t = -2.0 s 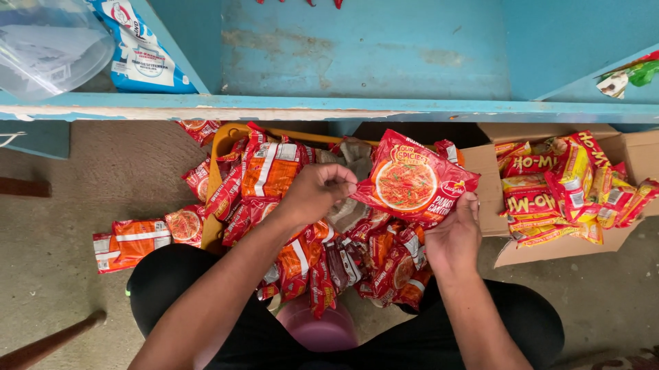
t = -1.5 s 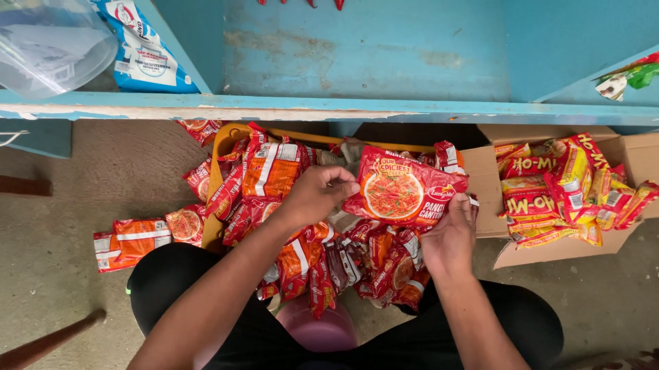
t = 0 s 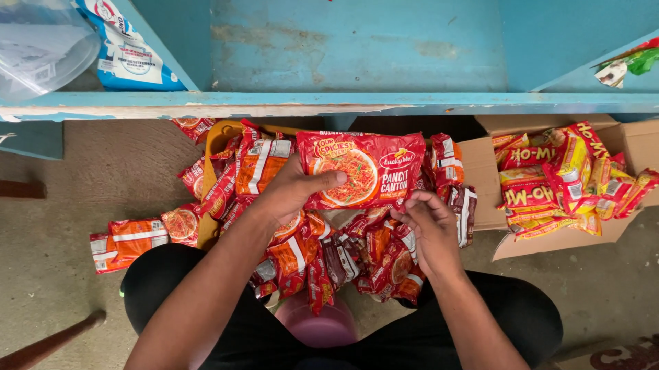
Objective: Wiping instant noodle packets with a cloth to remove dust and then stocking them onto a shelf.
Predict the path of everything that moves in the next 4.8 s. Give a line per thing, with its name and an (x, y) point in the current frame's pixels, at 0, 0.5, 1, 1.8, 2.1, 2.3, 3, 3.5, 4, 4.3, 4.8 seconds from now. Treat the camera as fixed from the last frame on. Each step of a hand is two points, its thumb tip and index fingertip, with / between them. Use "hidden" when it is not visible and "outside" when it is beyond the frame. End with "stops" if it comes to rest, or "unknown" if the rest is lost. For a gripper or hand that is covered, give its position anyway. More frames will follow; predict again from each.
red Pancit Canton noodle packet: (361, 170) (360, 168) (381, 192) (425, 174) (409, 184) (398, 191) (362, 213) (356, 226) (384, 197) (399, 198) (375, 213)
beige and brown striped cloth: (340, 216) (340, 216) (340, 216) (349, 147) (421, 190) (395, 215) (326, 138) (362, 182) (286, 132) (365, 171) (348, 180)
left hand: (342, 182)/(342, 160) (343, 178)/(340, 159) (352, 186)/(355, 172) (340, 162)/(336, 143) (392, 252)/(418, 220) (383, 246)/(396, 202) (319, 166)/(315, 137) (361, 185)/(353, 167) (244, 109)/(270, 116) (374, 195)/(352, 142) (359, 188)/(346, 159)
right hand: (412, 202)/(409, 196) (426, 196)/(421, 190) (401, 212)/(405, 194) (437, 189)/(468, 170) (399, 212)/(395, 209) (386, 227)/(390, 204) (368, 236)/(375, 201) (367, 244)/(367, 213) (390, 219)/(404, 189) (398, 227)/(408, 195) (378, 237)/(384, 203)

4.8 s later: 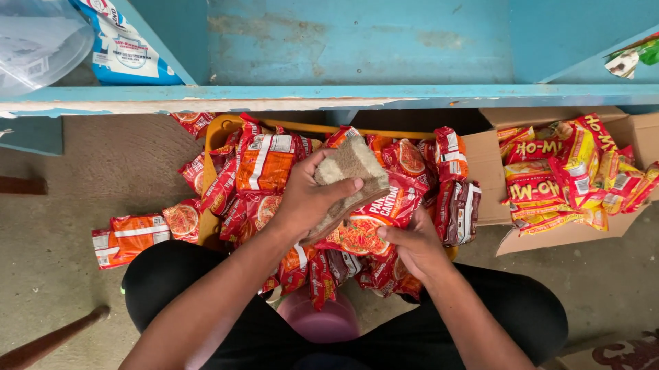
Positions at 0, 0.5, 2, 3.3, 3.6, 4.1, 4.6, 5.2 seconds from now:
red Pancit Canton noodle packet: (376, 213) (372, 212) (367, 222) (365, 222) (367, 223) (360, 227) (371, 201) (382, 174)
beige and brown striped cloth: (348, 180) (340, 173) (349, 188) (347, 186) (347, 186) (357, 179) (401, 182) (407, 196)
left hand: (359, 188)/(346, 158) (352, 180)/(338, 149) (355, 194)/(352, 167) (357, 193)/(350, 165) (355, 192)/(352, 164) (355, 189)/(352, 162) (389, 239)/(412, 208) (398, 251)/(418, 218)
right hand: (379, 236)/(385, 202) (379, 238)/(385, 203) (375, 225)/(394, 193) (388, 214)/(387, 207) (378, 224)/(388, 214) (370, 239)/(371, 224) (410, 212)/(407, 196) (410, 214)/(402, 197)

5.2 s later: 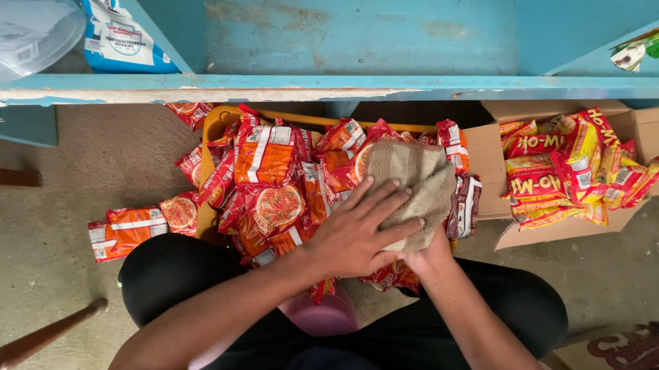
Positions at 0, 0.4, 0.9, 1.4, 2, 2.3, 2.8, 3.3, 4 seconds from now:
red Pancit Canton noodle packet: (383, 170) (393, 191) (397, 178) (389, 192) (396, 180) (393, 191) (390, 188) (388, 191) (380, 200)
beige and brown striped cloth: (410, 192) (358, 147) (342, 145) (349, 156) (313, 135) (351, 154) (341, 157) (339, 136) (335, 152)
left hand: (400, 248)/(420, 215) (356, 161)/(359, 147) (344, 143)/(347, 129) (352, 147)/(347, 161) (310, 116)/(322, 117) (358, 175)/(353, 145) (350, 164)/(347, 136) (350, 171)/(341, 121) (355, 171)/(341, 140)
right hand: (411, 210)/(403, 193) (403, 213)/(397, 191) (400, 214)/(409, 184) (399, 219)/(405, 187) (409, 213)/(414, 180) (405, 220)/(410, 186) (402, 222)/(406, 184) (401, 221)/(407, 188) (397, 225)/(402, 193)

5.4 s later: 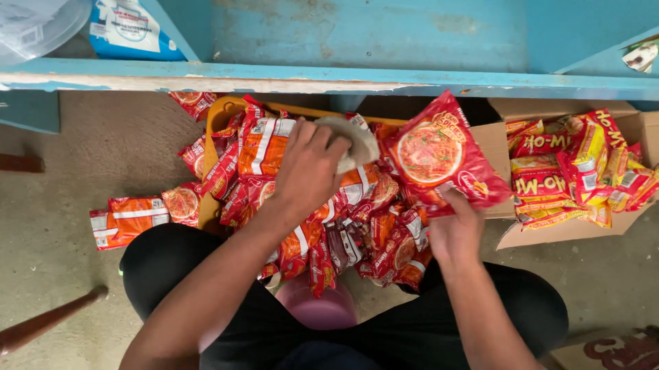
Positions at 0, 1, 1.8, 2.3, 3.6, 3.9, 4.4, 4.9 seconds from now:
red Pancit Canton noodle packet: (441, 156) (416, 183) (410, 184) (411, 182) (402, 191) (415, 175) (400, 189) (430, 161)
beige and brown striped cloth: (348, 142) (327, 158) (325, 158) (327, 158) (329, 156) (331, 156) (328, 154) (343, 135)
left hand: (342, 172)/(347, 148) (344, 196)/(345, 184) (348, 195)/(350, 182) (346, 202)/(347, 188) (348, 203)/(346, 192) (346, 203)/(341, 185) (353, 203)/(346, 187) (336, 155)/(330, 136)
right hand: (439, 193)/(461, 171) (424, 199)/(442, 172) (421, 203)/(436, 173) (420, 203)/(439, 169) (419, 202)/(429, 173) (430, 195)/(438, 169) (418, 202)/(423, 174) (444, 183)/(450, 169)

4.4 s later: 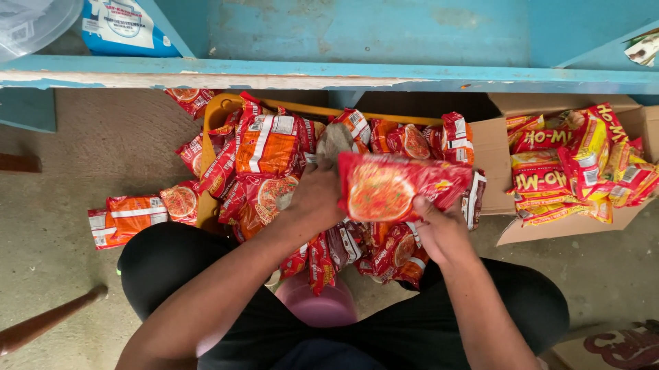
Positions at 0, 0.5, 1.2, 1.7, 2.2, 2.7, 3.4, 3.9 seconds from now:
red Pancit Canton noodle packet: (402, 188) (432, 160) (409, 167) (400, 163) (405, 173) (391, 181) (354, 232) (378, 207)
beige and brown striped cloth: (329, 152) (345, 133) (357, 138) (407, 197) (316, 127) (350, 146) (371, 183) (346, 125)
left hand: (354, 202)/(347, 185) (338, 154)/(331, 134) (356, 150)/(353, 135) (397, 230)/(408, 227) (307, 117)/(324, 110) (357, 140)/(355, 142) (376, 174)/(375, 179) (344, 142)/(357, 123)
right hand: (420, 201)/(426, 173) (447, 182)/(453, 168) (421, 195)/(414, 173) (423, 201)/(404, 193) (414, 205)/(415, 174) (415, 201)/(417, 175) (367, 240)/(362, 219) (386, 208)/(380, 207)

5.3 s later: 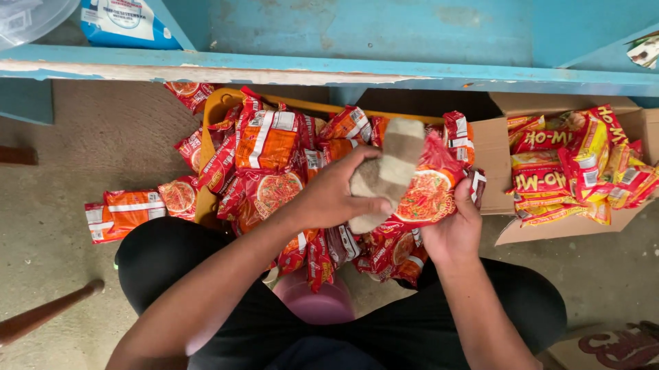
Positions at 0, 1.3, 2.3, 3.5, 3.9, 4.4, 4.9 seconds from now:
red Pancit Canton noodle packet: (420, 187) (409, 195) (406, 196) hidden hidden hidden (430, 183)
beige and brown striped cloth: (387, 175) (377, 163) (392, 165) (413, 205) stops
left hand: (385, 206)/(384, 158) (382, 184)/(377, 133) (406, 209)/(399, 155) (399, 257)/(427, 217) (402, 262)/(431, 220) (392, 239)/(418, 198) (394, 253)/(431, 224)
right hand: (469, 181)/(442, 163) (409, 207)/(417, 185) (430, 182)/(414, 174) (457, 180)/(419, 167) (457, 181)/(421, 167) (460, 195)/(434, 181) (466, 185)/(433, 165)

